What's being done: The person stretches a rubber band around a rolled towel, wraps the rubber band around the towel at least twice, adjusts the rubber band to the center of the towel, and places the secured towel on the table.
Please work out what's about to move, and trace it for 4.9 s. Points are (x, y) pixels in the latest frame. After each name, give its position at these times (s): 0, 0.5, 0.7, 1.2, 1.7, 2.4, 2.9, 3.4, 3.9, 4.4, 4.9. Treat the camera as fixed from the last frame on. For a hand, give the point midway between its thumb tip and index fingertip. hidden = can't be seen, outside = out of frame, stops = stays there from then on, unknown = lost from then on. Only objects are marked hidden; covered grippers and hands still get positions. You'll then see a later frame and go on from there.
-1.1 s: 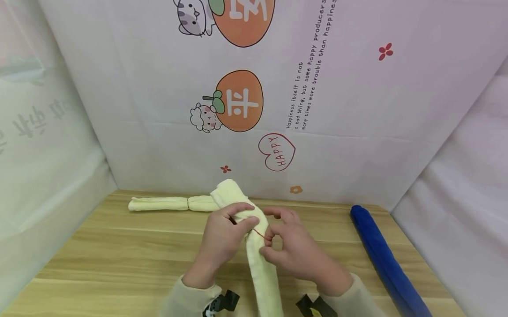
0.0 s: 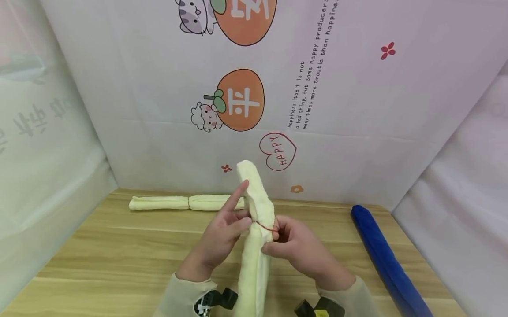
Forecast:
rolled pale yellow towel: (256, 242) (254, 245) (257, 248) (260, 251) (255, 247) (256, 246) (256, 247) (254, 250) (255, 249) (257, 249) (253, 255)
red rubber band: (266, 228) (263, 234) (266, 234) (267, 235) (257, 243) (263, 242) (262, 239) (253, 248) (263, 249) (263, 245) (256, 254)
left hand: (254, 199) (262, 206) (266, 209) (270, 213) (256, 205) (257, 202) (267, 219) (264, 216) (262, 207) (267, 219) (265, 218)
right hand: (270, 246) (267, 245) (269, 243) (275, 247) (275, 258) (271, 256) (272, 251) (264, 260) (270, 262) (274, 257) (262, 266)

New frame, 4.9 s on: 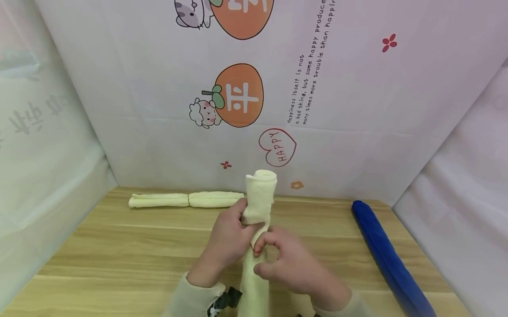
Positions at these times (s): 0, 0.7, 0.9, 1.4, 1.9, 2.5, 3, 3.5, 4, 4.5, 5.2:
rolled pale yellow towel: (253, 252) (256, 247) (256, 246) (254, 250) (261, 240) (249, 212) (253, 202) (261, 213) (264, 222) stops
red rubber band: (256, 251) (262, 248) (265, 247) (258, 248) (262, 239) (248, 209) (254, 201) (261, 209) (265, 220) stops
left hand: (265, 214) (266, 225) (269, 223) (269, 221) (264, 213) (238, 194) (259, 205) (263, 210) (270, 213) stops
right hand: (261, 263) (267, 258) (272, 256) (265, 256) (277, 239) (291, 241) (297, 223) (285, 216) (278, 223) (283, 225) (287, 221)

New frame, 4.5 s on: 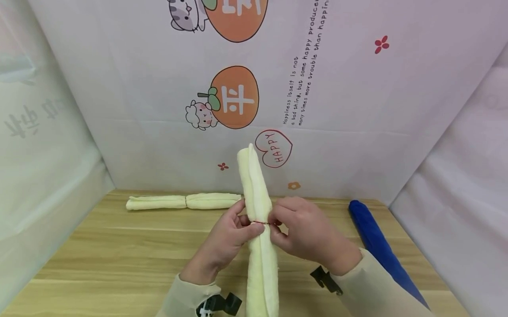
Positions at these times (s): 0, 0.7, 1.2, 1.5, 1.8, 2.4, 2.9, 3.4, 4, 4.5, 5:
rolled pale yellow towel: (260, 224) (259, 223) (243, 207) (237, 205) (238, 205) (248, 194) (204, 204) (181, 211) (186, 211) (183, 208) (182, 207)
red rubber band: (261, 223) (260, 222) (243, 201) (237, 202) (238, 204) (247, 193) (204, 203) (180, 211) (184, 211) (181, 207) (180, 207)
left hand: (268, 211) (268, 212) (246, 196) (233, 194) (217, 187) (198, 190) (160, 206) (140, 214) (145, 212) (160, 204) (164, 204)
right hand: (278, 225) (282, 221) (270, 244) (289, 240) (309, 217) (324, 186) (271, 197) (244, 203) (246, 203) (242, 206) (268, 205)

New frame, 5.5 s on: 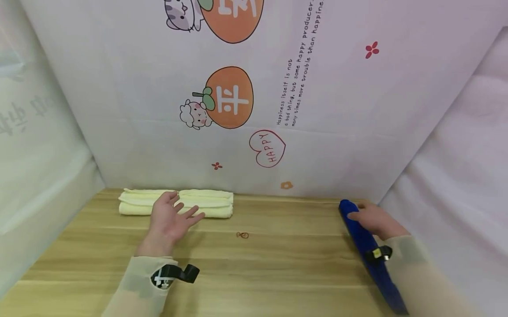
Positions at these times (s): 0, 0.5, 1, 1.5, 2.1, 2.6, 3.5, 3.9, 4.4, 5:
rolled blue towel: (370, 252) (372, 253) (366, 252) (349, 241) (307, 239) (276, 244) (263, 255) (261, 253) (289, 239) (302, 233)
left hand: (180, 195) (183, 196) (192, 197) (215, 199) (231, 204) (243, 197) (253, 202) (252, 202) (242, 202) (242, 233)
right hand: (358, 210) (368, 238) (357, 233) (339, 219) (301, 217) (274, 243) (262, 223) (262, 229) (289, 219) (303, 212)

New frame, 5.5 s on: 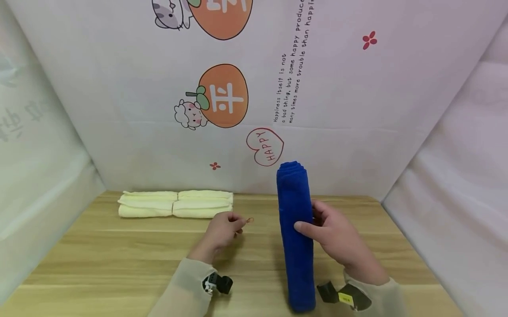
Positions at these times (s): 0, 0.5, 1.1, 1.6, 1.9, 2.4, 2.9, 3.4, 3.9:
rolled blue towel: (297, 236) (294, 238) (292, 240) (284, 242) (285, 243) (286, 244) (284, 245) (285, 242) (286, 240)
thin brown rubber band: (248, 220) (244, 219) (238, 213) (255, 225) (263, 225) (264, 236) (253, 227) (242, 213) (236, 213)
left hand: (250, 222) (247, 216) (243, 214) (258, 221) (266, 223) (265, 228) (251, 222) (251, 205) (252, 206)
right hand: (300, 213) (297, 216) (295, 217) (288, 220) (289, 230) (290, 232) (288, 235) (287, 224) (281, 227)

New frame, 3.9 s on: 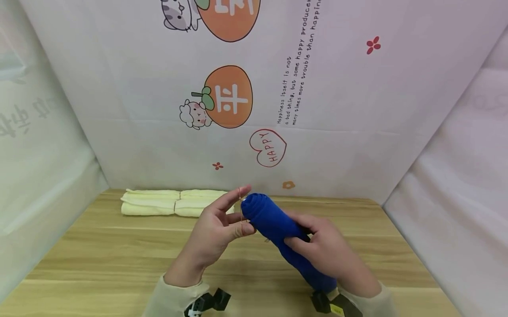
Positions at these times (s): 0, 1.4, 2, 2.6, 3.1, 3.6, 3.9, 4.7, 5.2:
rolled blue towel: (289, 240) (272, 243) (274, 246) (282, 246) (289, 247) (312, 241) (312, 240) (295, 248) (287, 248)
thin brown rubber band: (241, 211) hidden hidden hidden hidden (278, 231) (274, 227) (271, 227) (268, 228)
left hand: (257, 205) (273, 222) (278, 231) (276, 243) (279, 248) (269, 248) (259, 220) (271, 209) (283, 223)
right hand: (284, 226) (269, 232) (270, 236) (280, 225) (283, 226) (313, 206) (313, 205) (289, 220) (278, 233)

